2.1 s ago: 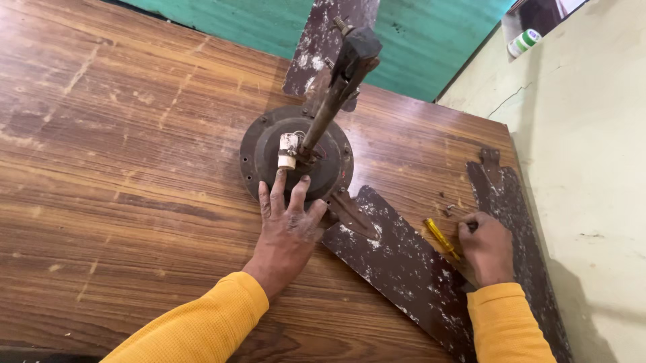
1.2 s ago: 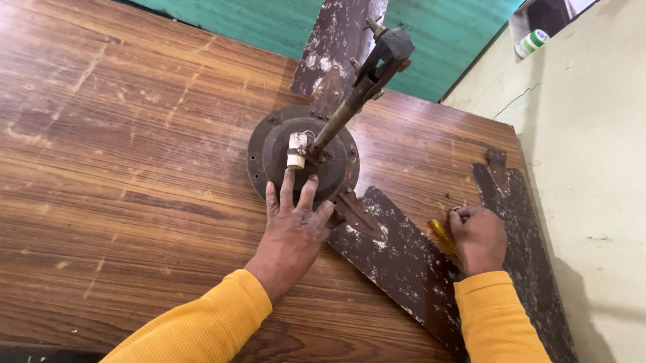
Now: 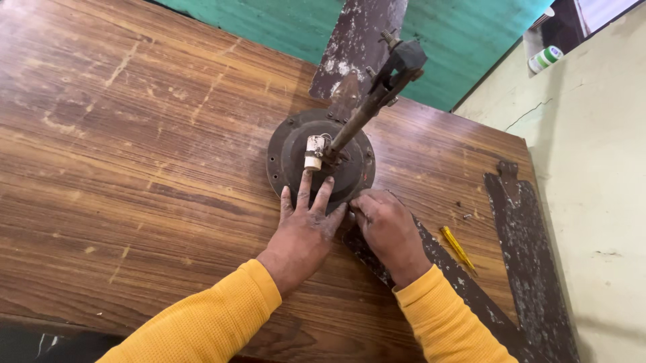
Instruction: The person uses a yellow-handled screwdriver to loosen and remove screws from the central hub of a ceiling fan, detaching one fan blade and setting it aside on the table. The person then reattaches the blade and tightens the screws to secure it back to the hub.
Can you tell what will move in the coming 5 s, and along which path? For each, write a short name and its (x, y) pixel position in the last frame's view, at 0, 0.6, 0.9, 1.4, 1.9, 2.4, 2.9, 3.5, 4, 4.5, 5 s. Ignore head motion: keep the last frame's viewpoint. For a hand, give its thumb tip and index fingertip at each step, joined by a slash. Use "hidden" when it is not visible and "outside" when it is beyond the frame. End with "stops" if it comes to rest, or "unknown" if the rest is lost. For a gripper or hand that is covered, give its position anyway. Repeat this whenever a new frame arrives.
yellow-handled screwdriver: (458, 249) (458, 249) (458, 249) (458, 249) (458, 249) (444, 236) (389, 190) (373, 191) (373, 191) (373, 194) (369, 192)
right hand: (356, 210)/(355, 202) (358, 205)/(348, 201) (348, 207)/(357, 204) (351, 211)/(356, 195) (350, 210)/(361, 203) (447, 240)/(445, 221) (400, 195)/(402, 178) (382, 193)/(385, 174) (381, 192)/(387, 173) (383, 191)/(406, 194) (378, 195)/(385, 177)

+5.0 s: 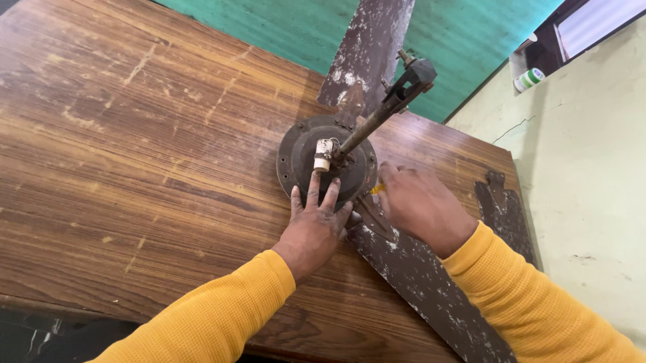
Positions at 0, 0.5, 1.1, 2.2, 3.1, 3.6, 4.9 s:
right hand: (383, 194)/(389, 178) (380, 185)/(403, 192) (390, 177)/(393, 180) (386, 187)/(380, 184) (386, 192)/(387, 172) (390, 182)/(406, 193) (382, 199)/(389, 180)

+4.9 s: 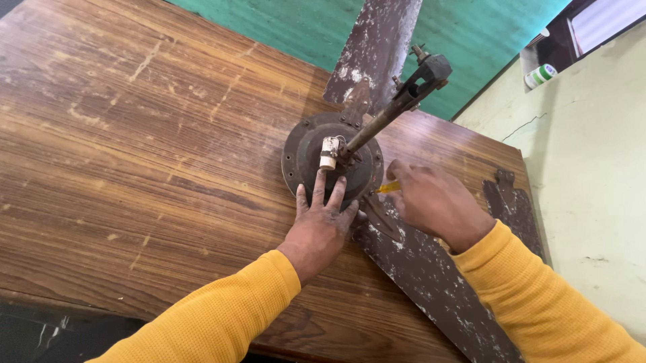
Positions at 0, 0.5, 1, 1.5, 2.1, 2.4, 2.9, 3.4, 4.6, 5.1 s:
yellow-handled screwdriver: (389, 188) (382, 191) (380, 197) (378, 199) (371, 201) (372, 201) (378, 196) (370, 200) stops
right hand: (387, 198)/(394, 179) (389, 189)/(402, 185) (400, 195)/(382, 185) (399, 197)/(383, 190) (373, 197)/(389, 190) (374, 198)/(386, 187) (374, 198)/(388, 178) (372, 196)/(394, 198) (376, 197)/(390, 191) (378, 202)/(378, 192)

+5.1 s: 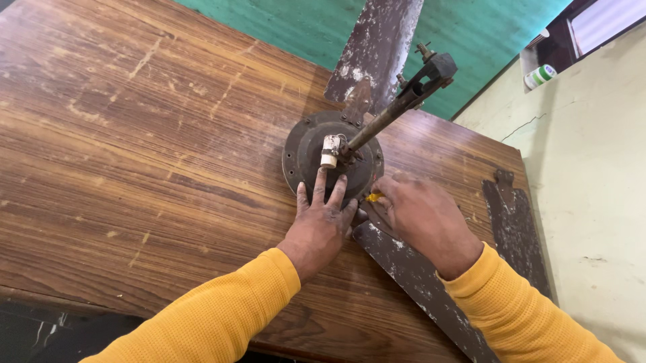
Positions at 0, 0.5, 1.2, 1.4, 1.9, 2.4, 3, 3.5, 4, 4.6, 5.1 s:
yellow-handled screwdriver: (372, 198) (370, 201) (376, 198) (367, 201) (368, 201) (376, 219) (339, 261) (338, 252) (342, 254) stops
left hand: (350, 227)/(354, 200) (348, 228)/(354, 200) (350, 227)/(354, 200) (349, 226)/(353, 200) (348, 227)/(353, 200) (350, 231)/(352, 199) (337, 226)/(351, 199) (375, 138)/(375, 103) (414, 109)/(411, 104) (398, 109)/(402, 107) (379, 105)/(375, 102)
right hand: (378, 201)/(379, 191) (370, 191)/(378, 179) (375, 201)/(388, 186) (372, 201)/(386, 191) (376, 196)/(384, 200) (384, 234)/(383, 221) (340, 285)/(336, 270) (341, 278)/(335, 265) (343, 279)/(339, 267) stops

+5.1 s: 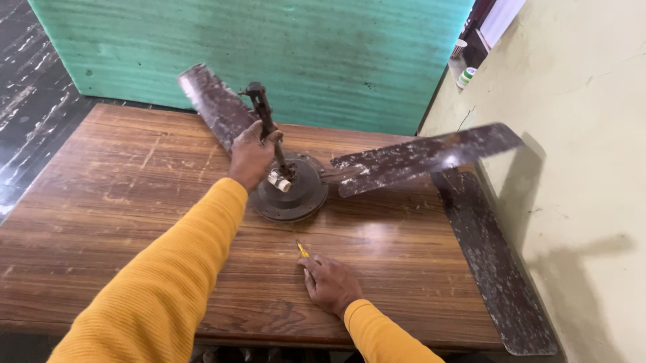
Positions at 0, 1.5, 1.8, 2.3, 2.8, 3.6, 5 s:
speckled brown fan blade: (493, 260) (493, 260) (493, 260) (493, 260) (493, 260) (493, 260) (458, 251)
yellow-handled screwdriver: (303, 251) (305, 253) (306, 254) (306, 260) (307, 260) (472, 221) (511, 247)
left hand: (280, 135)/(279, 133) (290, 121)/(279, 121) (287, 173)/(286, 165) (298, 229)/(289, 204) (285, 233)/(299, 209) (299, 224)/(298, 213) (298, 224)/(295, 205)
right hand: (307, 271)/(303, 262) (307, 274)/(304, 263) (306, 275)/(304, 265) (302, 276)/(303, 265) (302, 275)/(303, 259) (457, 217)/(470, 211) (496, 255)/(508, 261)

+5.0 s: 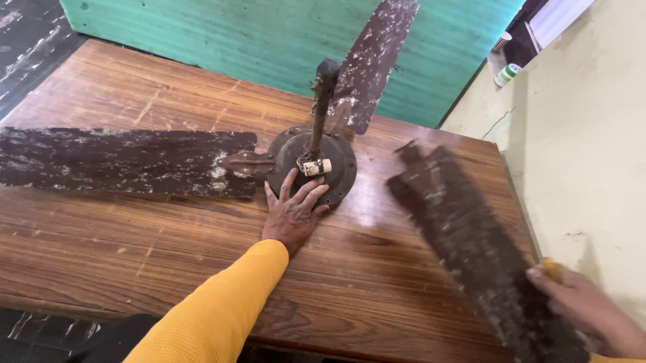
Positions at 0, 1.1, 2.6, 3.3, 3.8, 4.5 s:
speckled brown fan blade: (487, 262) (409, 272) (391, 276) (389, 275) (393, 288) (393, 288)
yellow-handled screwdriver: (550, 268) (416, 276) (404, 292) (403, 291) (445, 263) (451, 262)
right hand: (532, 274)/(541, 282) (386, 310)/(417, 248) (380, 326)/(403, 264) (378, 326)/(404, 266) (433, 266)/(444, 258) (447, 222)/(451, 217)

